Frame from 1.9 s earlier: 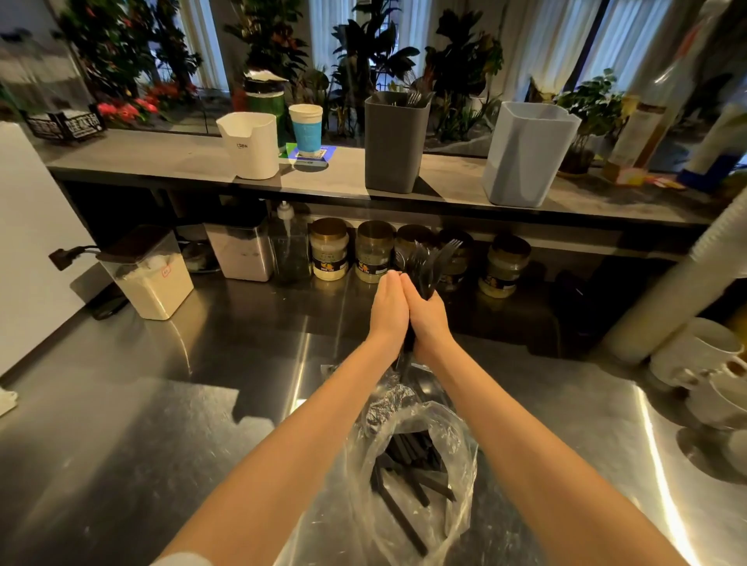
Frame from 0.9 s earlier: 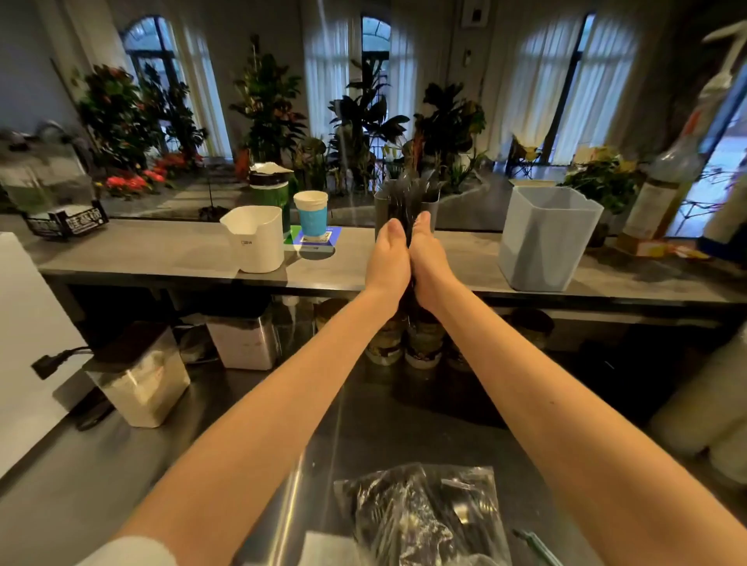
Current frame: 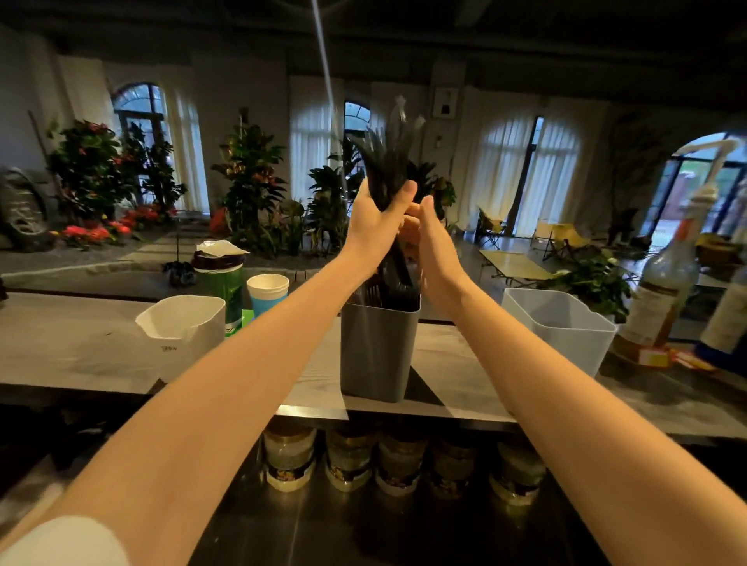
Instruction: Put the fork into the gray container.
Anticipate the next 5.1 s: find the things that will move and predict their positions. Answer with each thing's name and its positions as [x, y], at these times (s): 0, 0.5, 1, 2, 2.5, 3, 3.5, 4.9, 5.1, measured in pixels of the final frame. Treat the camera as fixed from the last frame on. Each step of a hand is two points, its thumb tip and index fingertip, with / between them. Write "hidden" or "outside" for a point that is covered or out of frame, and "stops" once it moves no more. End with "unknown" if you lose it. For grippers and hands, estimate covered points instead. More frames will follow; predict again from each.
bunch of black plastic forks: [389, 193] [408, 226] [403, 246] [400, 284] [392, 292] stops
left hand: [414, 185]/[403, 181] [394, 223]/[414, 217] [405, 258]/[399, 249] [396, 288]/[380, 263] [379, 289]/[378, 263] [376, 285]/[377, 270] [429, 510]/[432, 491] outside outside
right hand: [427, 202]/[389, 210] [372, 238]/[422, 207] [390, 248]/[399, 235] [376, 261]/[409, 256] [413, 241]/[412, 253] [444, 264]/[428, 280] [471, 536]/[454, 551] outside outside

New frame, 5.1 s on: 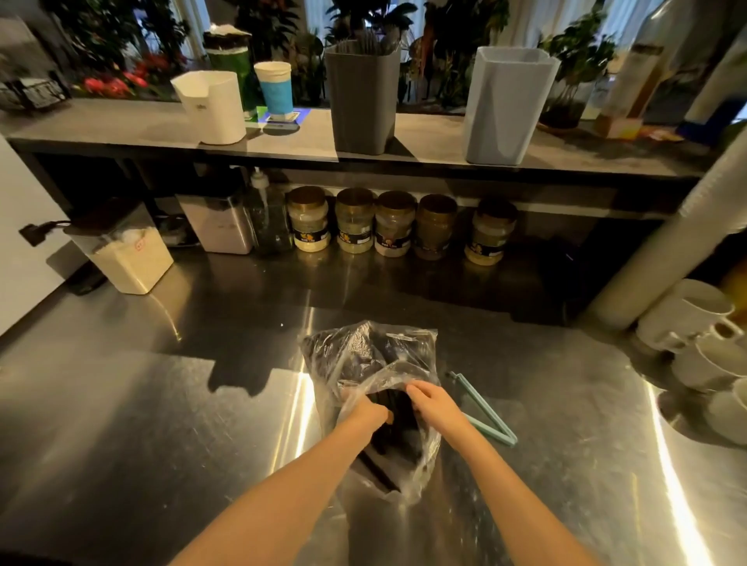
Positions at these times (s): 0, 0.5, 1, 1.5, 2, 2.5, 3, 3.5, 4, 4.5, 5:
bunch of black plastic forks: hidden hidden [374, 435] [380, 437] [386, 466] [379, 485] [387, 470] [394, 428] [397, 383] [402, 382] [391, 381]
black plastic knife: hidden hidden hidden hidden [392, 552] outside [349, 554] [353, 449] hidden hidden hidden
clear plastic bag of cutlery: [379, 403] [379, 403] [372, 409] [367, 422] stops
left hand: [394, 422]/[363, 407] [391, 417]/[376, 420] [377, 416]/[382, 415] [385, 418]/[392, 418] [407, 494]/[415, 498] [397, 513]/[403, 523] [385, 496]/[399, 514] [373, 396]/[381, 402] [372, 357]/[383, 351] [353, 342]/[363, 356] [398, 356]/[392, 358]
right hand: [408, 390]/[406, 398] [409, 387]/[402, 394] [394, 391]/[389, 403] [384, 405]/[375, 421] [372, 434]/[362, 450] [362, 449]/[355, 461] [367, 445]/[352, 442] [377, 407]/[367, 405] [384, 362]/[372, 360] [389, 363]/[381, 365] [380, 373]/[374, 372]

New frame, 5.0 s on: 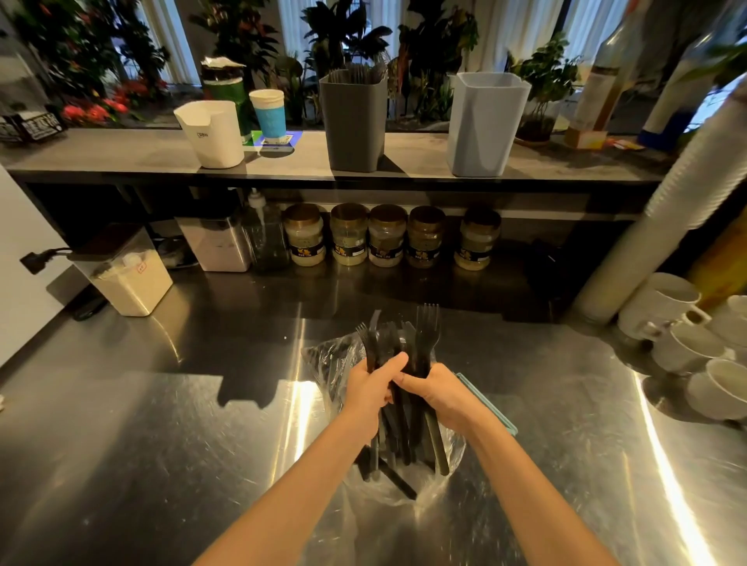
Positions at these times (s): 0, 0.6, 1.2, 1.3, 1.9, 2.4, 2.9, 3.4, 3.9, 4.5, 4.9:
bunch of black plastic forks: [400, 379] [385, 374] [399, 373] [400, 369] [381, 360] [386, 350] [387, 335] [402, 320] [413, 313] [391, 155] [359, 88]
black plastic knife: hidden hidden hidden hidden [439, 410] [399, 426] [398, 421] [428, 348] [427, 345] [392, 202] [364, 128]
left hand: [405, 356]/[399, 358] [382, 343]/[391, 355] [412, 339]/[406, 358] [417, 341]/[408, 360] [387, 327]/[385, 336] [400, 323]/[402, 327] [411, 334]/[413, 361] [412, 337]/[414, 349] [410, 349]/[416, 334] [382, 178]/[387, 166] [356, 107]/[360, 106]
right hand: [390, 372]/[384, 372] [414, 350]/[413, 378] [408, 346]/[403, 370] [404, 352]/[400, 370] [430, 364]/[421, 378] [415, 375]/[400, 374] [409, 359]/[395, 356] [413, 302]/[408, 308] [399, 301]/[397, 303] [375, 144]/[372, 154] [349, 74]/[344, 85]

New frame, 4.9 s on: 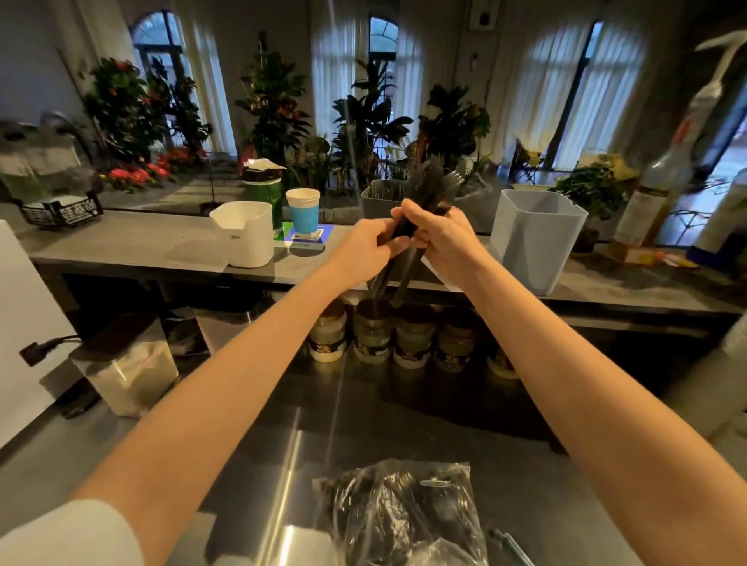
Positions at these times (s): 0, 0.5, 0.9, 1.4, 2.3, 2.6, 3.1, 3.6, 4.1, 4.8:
bunch of black plastic forks: [411, 218] [404, 126] [405, 151] [390, 171] [393, 190] stops
black plastic knife: [414, 259] [411, 218] [408, 191] [406, 161] [419, 181] [433, 143] [467, 200] [542, 143] hidden hidden
left hand: [406, 236]/[409, 232] [392, 151]/[396, 137] [375, 158]/[387, 163] [387, 190]/[377, 188] [386, 180]/[381, 184] [372, 161]/[376, 162] [460, 146]/[463, 158] [528, 112]/[531, 114] [512, 199]/[517, 208] [516, 223]/[520, 226]
right hand: [402, 206]/[395, 215] [388, 116]/[387, 115] [386, 145]/[393, 143] [374, 174]/[382, 173] [393, 148]/[398, 176] [418, 152]/[418, 145] [450, 175]/[447, 174] [556, 162]/[546, 158] [554, 170]/[526, 187] [575, 243]/[563, 247]

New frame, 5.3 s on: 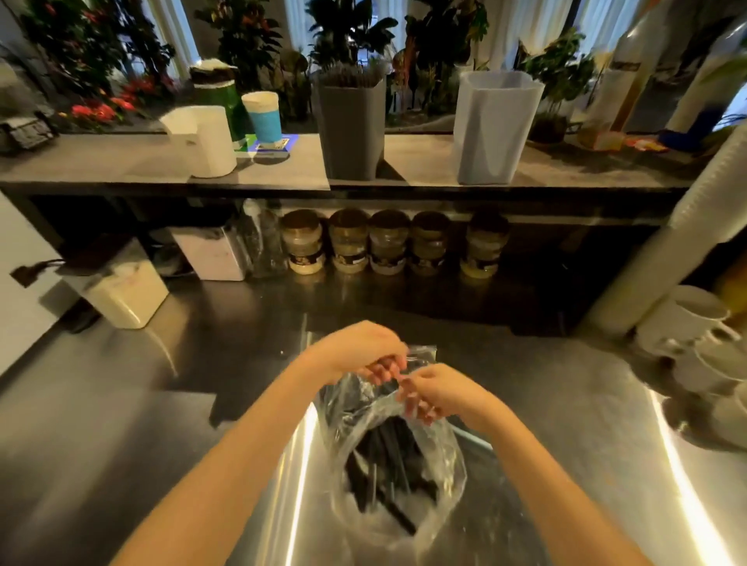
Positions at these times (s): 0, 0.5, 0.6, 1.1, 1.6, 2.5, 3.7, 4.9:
bunch of black plastic forks: hidden hidden hidden hidden [391, 449] [393, 463] [405, 347] [443, 332]
clear plastic bag of cutlery: [389, 449] [384, 431] [383, 430] [387, 430] [383, 428] [388, 443] stops
left hand: [404, 359]/[405, 369] [391, 433]/[375, 432] [407, 433]/[365, 424] [400, 441]/[386, 441] [397, 430]/[404, 434] [413, 444]/[419, 452] [400, 345]/[420, 361] [448, 354]/[428, 356]
right hand: [398, 381]/[398, 402] [414, 422]/[411, 432] [415, 421]/[416, 431] [419, 417]/[413, 426] [415, 419]/[409, 429] [367, 423]/[369, 436] [383, 323]/[372, 319] [439, 306]/[429, 318]

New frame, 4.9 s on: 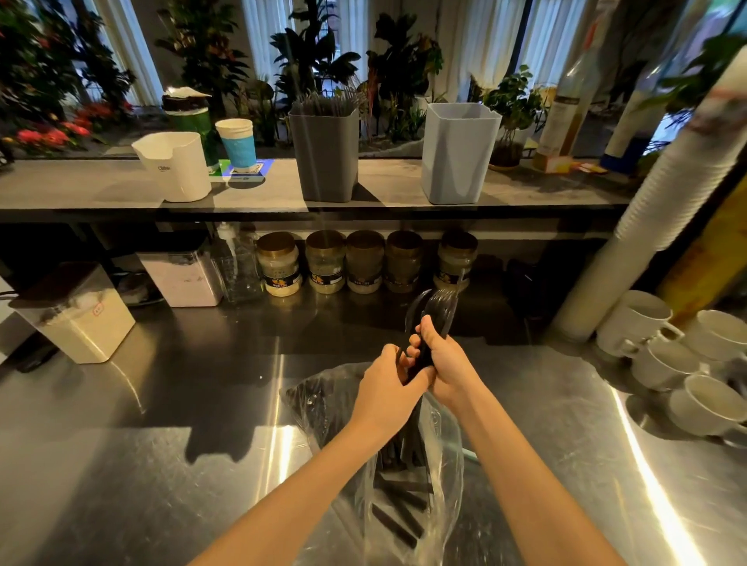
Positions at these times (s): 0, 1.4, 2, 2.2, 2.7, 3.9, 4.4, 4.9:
bunch of black plastic forks: [425, 344] [387, 340] [375, 342] [395, 338] [357, 321] [369, 327] [393, 317] [399, 320]
pair of black plastic knives: hidden [426, 358] [426, 395] [429, 398] [426, 399] [439, 354] [416, 340] [420, 343]
left hand: [432, 365]/[413, 368] [391, 350]/[391, 350] [394, 341]/[400, 348] [403, 334]/[397, 358] [368, 318]/[372, 321] [378, 327]/[387, 339] [391, 332]/[399, 341] [396, 338]/[403, 351]
right hand: [419, 319]/[411, 331] [419, 338]/[414, 342] [398, 361]/[395, 358] [399, 369]/[395, 359] [397, 364]/[383, 374] [417, 325]/[404, 330] [384, 311]/[379, 319] [394, 316]/[382, 317]

